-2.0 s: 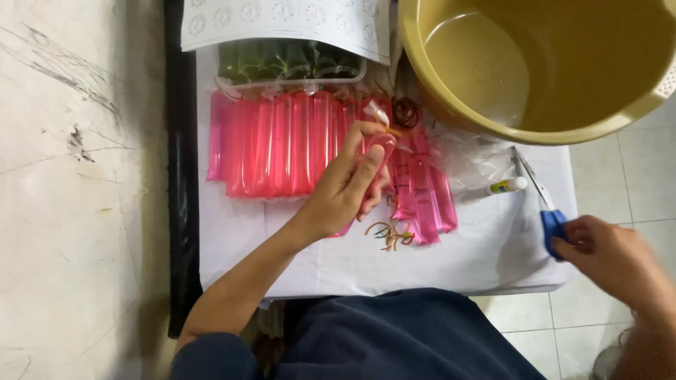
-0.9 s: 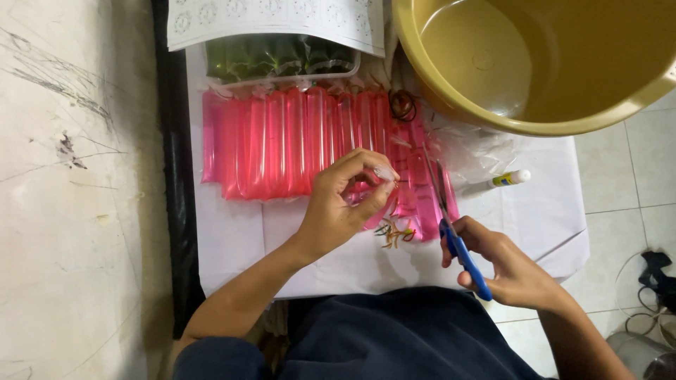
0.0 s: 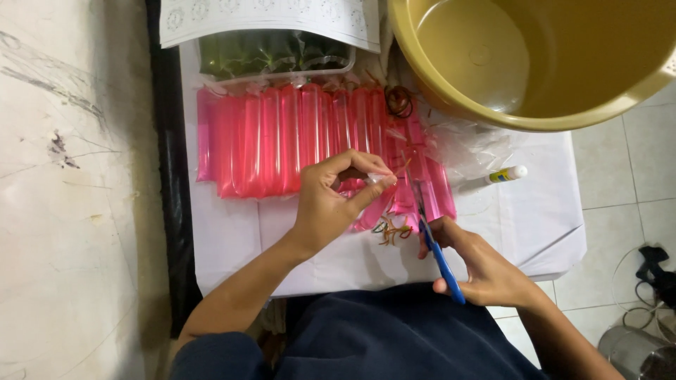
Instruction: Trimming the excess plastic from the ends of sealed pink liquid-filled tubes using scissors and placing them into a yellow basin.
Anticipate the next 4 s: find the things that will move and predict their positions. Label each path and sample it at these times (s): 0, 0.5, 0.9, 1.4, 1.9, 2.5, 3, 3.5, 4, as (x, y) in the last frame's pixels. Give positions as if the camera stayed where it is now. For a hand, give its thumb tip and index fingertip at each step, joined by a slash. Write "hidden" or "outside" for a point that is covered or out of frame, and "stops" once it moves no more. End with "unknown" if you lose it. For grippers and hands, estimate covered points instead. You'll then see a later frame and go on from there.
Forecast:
blue-handled scissors: (425, 225) (420, 214) (420, 214) (421, 212) (446, 177) (412, 150) (463, 118) (464, 113) (462, 111)
pink liquid-filled tube: (371, 207) (373, 209) (373, 209) (374, 209) (379, 207) (375, 215) (384, 209) (388, 205) (393, 200)
left hand: (394, 183)/(386, 178) (402, 189)/(393, 183) (396, 191)/(388, 183) (400, 189)/(390, 180) (394, 185)/(395, 160) (400, 197)/(389, 162) (394, 194)/(403, 182) (398, 212)/(400, 198) (395, 203)/(392, 188)
right hand: (430, 288)/(419, 238) (424, 277)/(426, 229) (420, 271)/(428, 230) (419, 266)/(427, 233) (432, 229)/(439, 204) (382, 190)/(412, 169) (400, 187)/(424, 160) (398, 200)/(417, 169) (407, 190)/(427, 158)

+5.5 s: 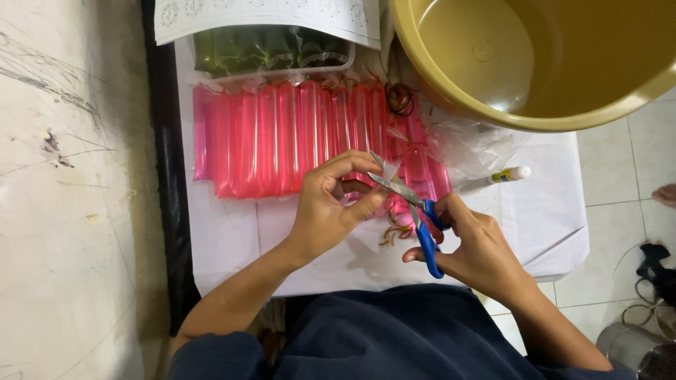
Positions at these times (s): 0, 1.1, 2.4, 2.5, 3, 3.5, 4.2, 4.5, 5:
blue-handled scissors: (413, 204) (562, 162) (582, 146) (565, 148) (497, 160) (474, 159) (465, 162) (451, 161) (410, 165)
pink liquid-filled tube: (378, 203) (401, 186) (455, 73) stops
pink liquid-filled tube: hidden hidden hidden hidden (360, 103) (362, 108) (392, 148) (374, 169) (380, 188)
left hand: (388, 192)/(381, 175) (421, 208)/(419, 176) (386, 62)/(409, 6) (394, 116)/(383, 76) (360, 112)/(362, 93) (369, 115)/(368, 107) (395, 156)/(399, 122) (376, 165)/(381, 146) (379, 178)/(384, 171)
right hand: (408, 257)/(433, 221) (532, 249)/(512, 195) (534, 232)/(515, 179) (520, 232)/(503, 182) (469, 239)/(457, 192) (443, 232)/(444, 181) (438, 232)/(439, 180) (423, 220)/(425, 181) (378, 209)/(401, 180)

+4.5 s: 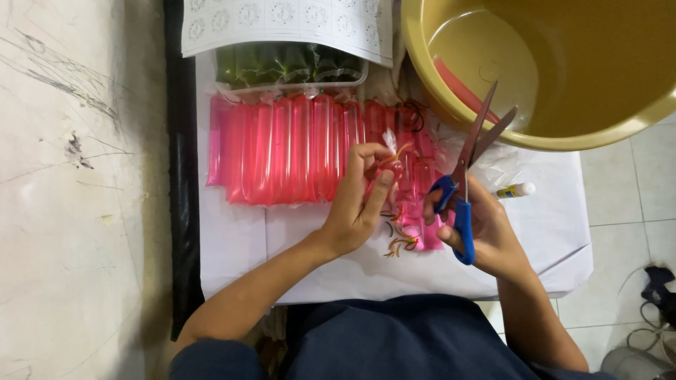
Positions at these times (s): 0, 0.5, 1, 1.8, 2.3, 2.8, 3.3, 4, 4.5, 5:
blue-handled scissors: (461, 174) (419, 177) (427, 166) (423, 221) (417, 213) (420, 213) (440, 212) (440, 181) (454, 169) (461, 168)
pink liquid-filled tube: (386, 179) (391, 198) (383, 207) (375, 208) (376, 208) (376, 208) (383, 209) (398, 220) (397, 204) (386, 204)
left hand: (388, 176)/(393, 158) (391, 188)/(395, 182) (398, 192)/(396, 182) (396, 198)/(388, 188) (396, 204)/(386, 190) (400, 206)/(388, 193) (404, 204)/(395, 189) (412, 214)/(414, 184) (410, 205)/(405, 178) (401, 203)/(403, 190)
right hand: (432, 231)/(435, 193) (387, 220)/(410, 191) (385, 219)/(405, 187) (417, 297)/(432, 238) (414, 282)/(437, 233) (420, 274)/(446, 233) (417, 265)/(435, 226) (395, 235)/(414, 200) (406, 219)/(428, 190) (400, 217)/(426, 191)

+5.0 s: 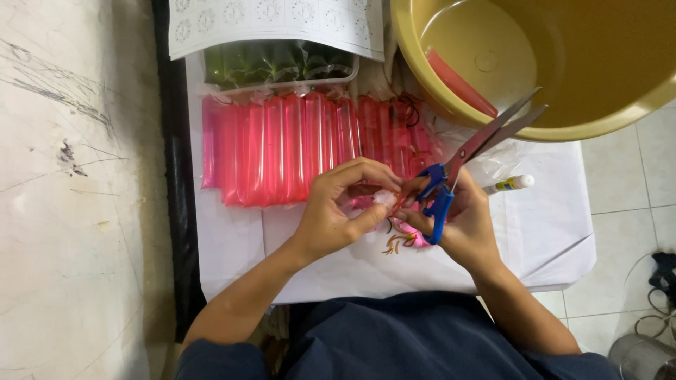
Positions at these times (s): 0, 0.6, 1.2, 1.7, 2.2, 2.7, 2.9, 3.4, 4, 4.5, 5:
blue-handled scissors: (456, 164) (430, 206) (409, 215) (408, 208) (410, 209) (434, 207) (451, 190) (424, 200) (623, 52) (531, 53) (546, 108)
pink liquid-filled tube: (380, 203) (373, 203) (373, 205) (373, 205) (374, 205) (372, 205) (376, 211) (385, 212) (551, 64) (510, 68) (474, 72)
left hand: (395, 201)/(396, 188) (392, 198)/(388, 188) (396, 203)/(387, 192) (396, 203)/(383, 197) (395, 204)/(384, 196) (398, 198)/(393, 190) (399, 228)/(403, 188) (407, 228)/(400, 192) (392, 211)/(397, 186) (352, 191)/(377, 175) (345, 175)/(365, 179)
right hand: (395, 215)/(421, 187) (412, 260)/(411, 223) (400, 279)/(416, 231) (401, 269)/(425, 229) (402, 265)/(429, 231) (409, 265)/(427, 223) (422, 251)/(436, 211) (385, 257)/(407, 214) (541, 113)/(575, 94) (509, 98)/(534, 78) (487, 158)/(522, 142)

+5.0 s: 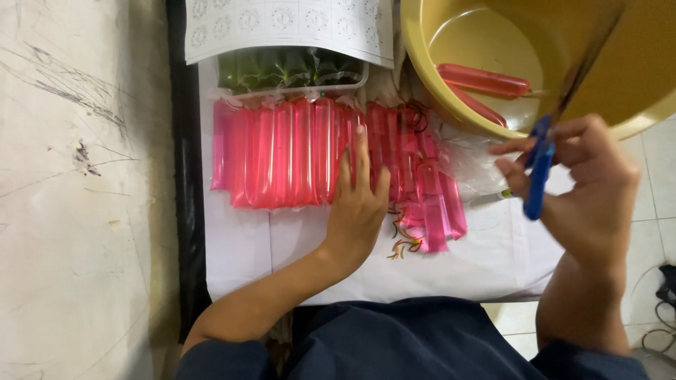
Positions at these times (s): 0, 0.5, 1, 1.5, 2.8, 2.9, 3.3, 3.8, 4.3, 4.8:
blue-handled scissors: (556, 116) (458, 166) (448, 164) (450, 160) (488, 142) (488, 143) (434, 178) (428, 220) (430, 226) (419, 218)
pink liquid-filled tube: (358, 148) (389, 171) (390, 196) (394, 205) (386, 212) (386, 212) (375, 203) stops
left hand: (354, 179)/(374, 183) (383, 201)/(398, 175) (399, 192)/(400, 163) (401, 194)/(396, 179) (407, 209)/(398, 178) (407, 209)/(399, 184) (400, 203)/(386, 187) (405, 201)/(384, 193) stops
right hand: (496, 165)/(532, 150) (430, 212)/(458, 198) (395, 208)/(421, 181) (396, 212)/(421, 178) (408, 194)/(433, 172) (409, 195)/(433, 173) (401, 239)/(417, 197) (418, 293)/(434, 239) (424, 298)/(435, 246) (413, 289)/(433, 238)

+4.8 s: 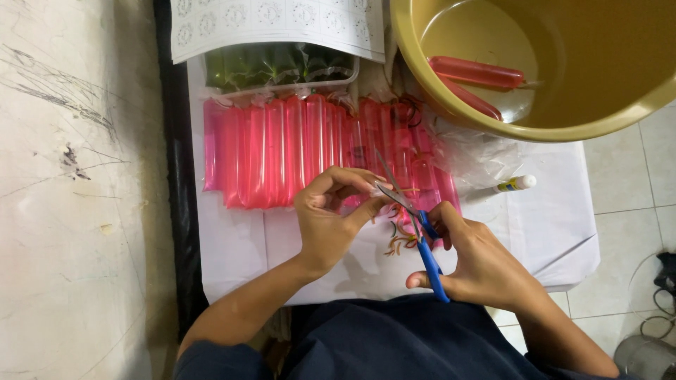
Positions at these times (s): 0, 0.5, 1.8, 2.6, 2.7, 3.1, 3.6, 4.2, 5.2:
blue-handled scissors: (413, 214) (413, 208) (429, 205) (415, 163) (413, 163) (414, 159) (422, 206) (410, 214) (413, 209)
pink liquid-filled tube: (370, 203) (368, 202) (368, 199) (381, 218) (379, 220) (379, 212) (362, 205) (366, 207) (372, 213)
left hand: (393, 196)/(372, 192) (389, 196)/(366, 193) (398, 196)/(380, 172) (382, 190)/(395, 185) (385, 196)/(395, 189) (394, 203)/(394, 194) (389, 196)/(382, 190) (383, 203)/(378, 188) (384, 198)/(338, 181)
right hand: (408, 286)/(428, 234) (409, 275)/(433, 230) (409, 260)/(432, 222) (384, 231)/(397, 196) (385, 234)/(394, 198) (388, 226)/(391, 190) (408, 273)/(421, 220) (402, 285)/(429, 236) (407, 265)/(434, 230)

